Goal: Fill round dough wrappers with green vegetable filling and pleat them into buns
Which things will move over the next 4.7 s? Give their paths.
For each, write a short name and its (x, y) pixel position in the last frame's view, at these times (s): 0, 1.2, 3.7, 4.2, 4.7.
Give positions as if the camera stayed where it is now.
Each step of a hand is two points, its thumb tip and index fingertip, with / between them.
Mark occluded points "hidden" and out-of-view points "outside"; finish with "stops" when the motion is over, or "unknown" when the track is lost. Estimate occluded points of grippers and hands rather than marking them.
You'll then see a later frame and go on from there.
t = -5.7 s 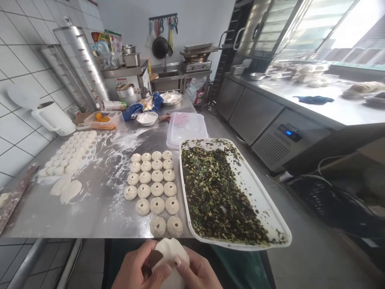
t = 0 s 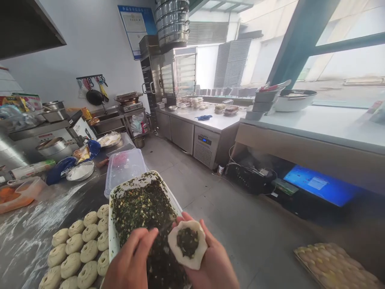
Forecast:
round dough wrapper: (188, 243) (231, 255) (159, 251) (158, 250) (154, 253)
left hand: (137, 249)/(156, 230) (117, 270)/(135, 264) unknown
right hand: (194, 217)/(184, 212) (231, 241)/(219, 223) (165, 222)/(158, 224) (163, 221)/(155, 222) (163, 222)/(152, 224)

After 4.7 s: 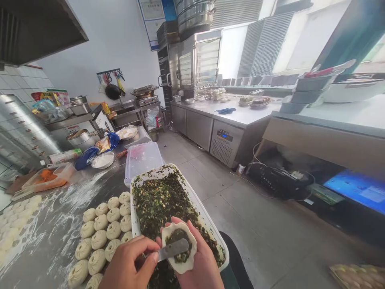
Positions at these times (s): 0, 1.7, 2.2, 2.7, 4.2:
round dough wrapper: (179, 246) (183, 244) (183, 248) (183, 250) (241, 248)
flat metal filling spatula: (167, 251) hidden hidden (168, 259) (167, 278)
right hand: (187, 218)/(175, 218) (191, 219)/(181, 218) (190, 220)/(179, 220) (192, 218)/(178, 219) (239, 236)/(229, 218)

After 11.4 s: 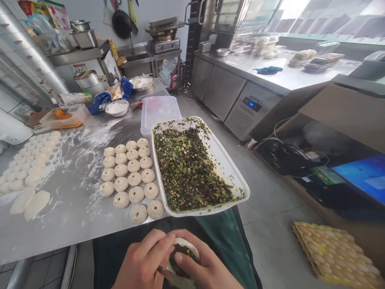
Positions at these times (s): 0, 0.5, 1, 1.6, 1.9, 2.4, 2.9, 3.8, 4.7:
round dough wrapper: (182, 258) (182, 258) (185, 256) (182, 251) (182, 249) (182, 245) (181, 246) (180, 243) (184, 253)
flat metal filling spatula: (173, 278) (178, 278) (177, 274) (181, 276) (182, 276) (182, 275) (184, 274) (185, 272) (184, 279)
right hand: (178, 251)/(171, 245) (172, 248)/(172, 255) (177, 251)/(168, 237) (173, 241)/(170, 244) (173, 243)/(169, 245) (182, 238)/(168, 232) (174, 244)/(170, 244) (172, 240)/(166, 235) (185, 218)/(172, 242)

